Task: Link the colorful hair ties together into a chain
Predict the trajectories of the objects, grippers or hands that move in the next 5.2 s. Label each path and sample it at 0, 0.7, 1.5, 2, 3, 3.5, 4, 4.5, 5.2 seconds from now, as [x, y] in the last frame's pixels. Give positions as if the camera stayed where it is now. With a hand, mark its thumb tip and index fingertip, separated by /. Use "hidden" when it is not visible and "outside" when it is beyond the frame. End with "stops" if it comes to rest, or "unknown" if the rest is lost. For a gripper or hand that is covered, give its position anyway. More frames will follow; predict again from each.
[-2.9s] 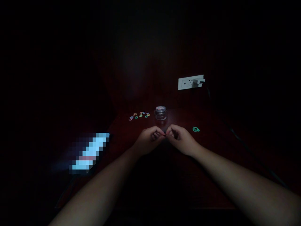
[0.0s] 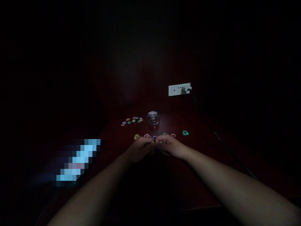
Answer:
left hand: [155, 144]/[153, 153] [154, 142]/[154, 149] [155, 142]/[155, 147] [156, 142]/[156, 147] [153, 139]/[156, 142] [153, 139]/[156, 142] [155, 140]/[159, 139] stops
right hand: [155, 146]/[158, 148] [155, 143]/[157, 140] [154, 144]/[157, 142] [155, 143]/[157, 142] [155, 142]/[155, 137] [154, 142]/[159, 143] [156, 140]/[162, 140] [156, 139]/[161, 140] [156, 139]/[159, 139]

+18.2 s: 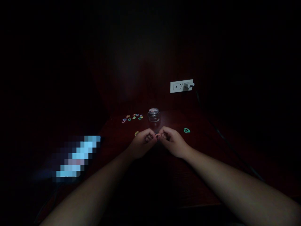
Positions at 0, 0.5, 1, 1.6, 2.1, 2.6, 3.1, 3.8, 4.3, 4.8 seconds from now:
left hand: [158, 139]/[155, 141] [159, 139]/[156, 140] [159, 139]/[156, 140] [159, 141]/[157, 142] [158, 139]/[156, 141] [157, 137]/[156, 137] [158, 138]/[156, 138] [159, 141]/[158, 143] [157, 136]/[156, 138] [157, 136]/[157, 133]

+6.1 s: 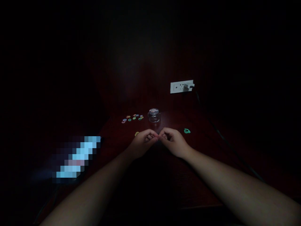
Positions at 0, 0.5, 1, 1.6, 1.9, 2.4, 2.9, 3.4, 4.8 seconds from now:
left hand: [159, 138]/[159, 138] [159, 141]/[158, 140] [159, 142]/[158, 143] [159, 140]/[157, 144] [156, 138]/[155, 144] [156, 137]/[156, 142] [159, 139]/[158, 139] stops

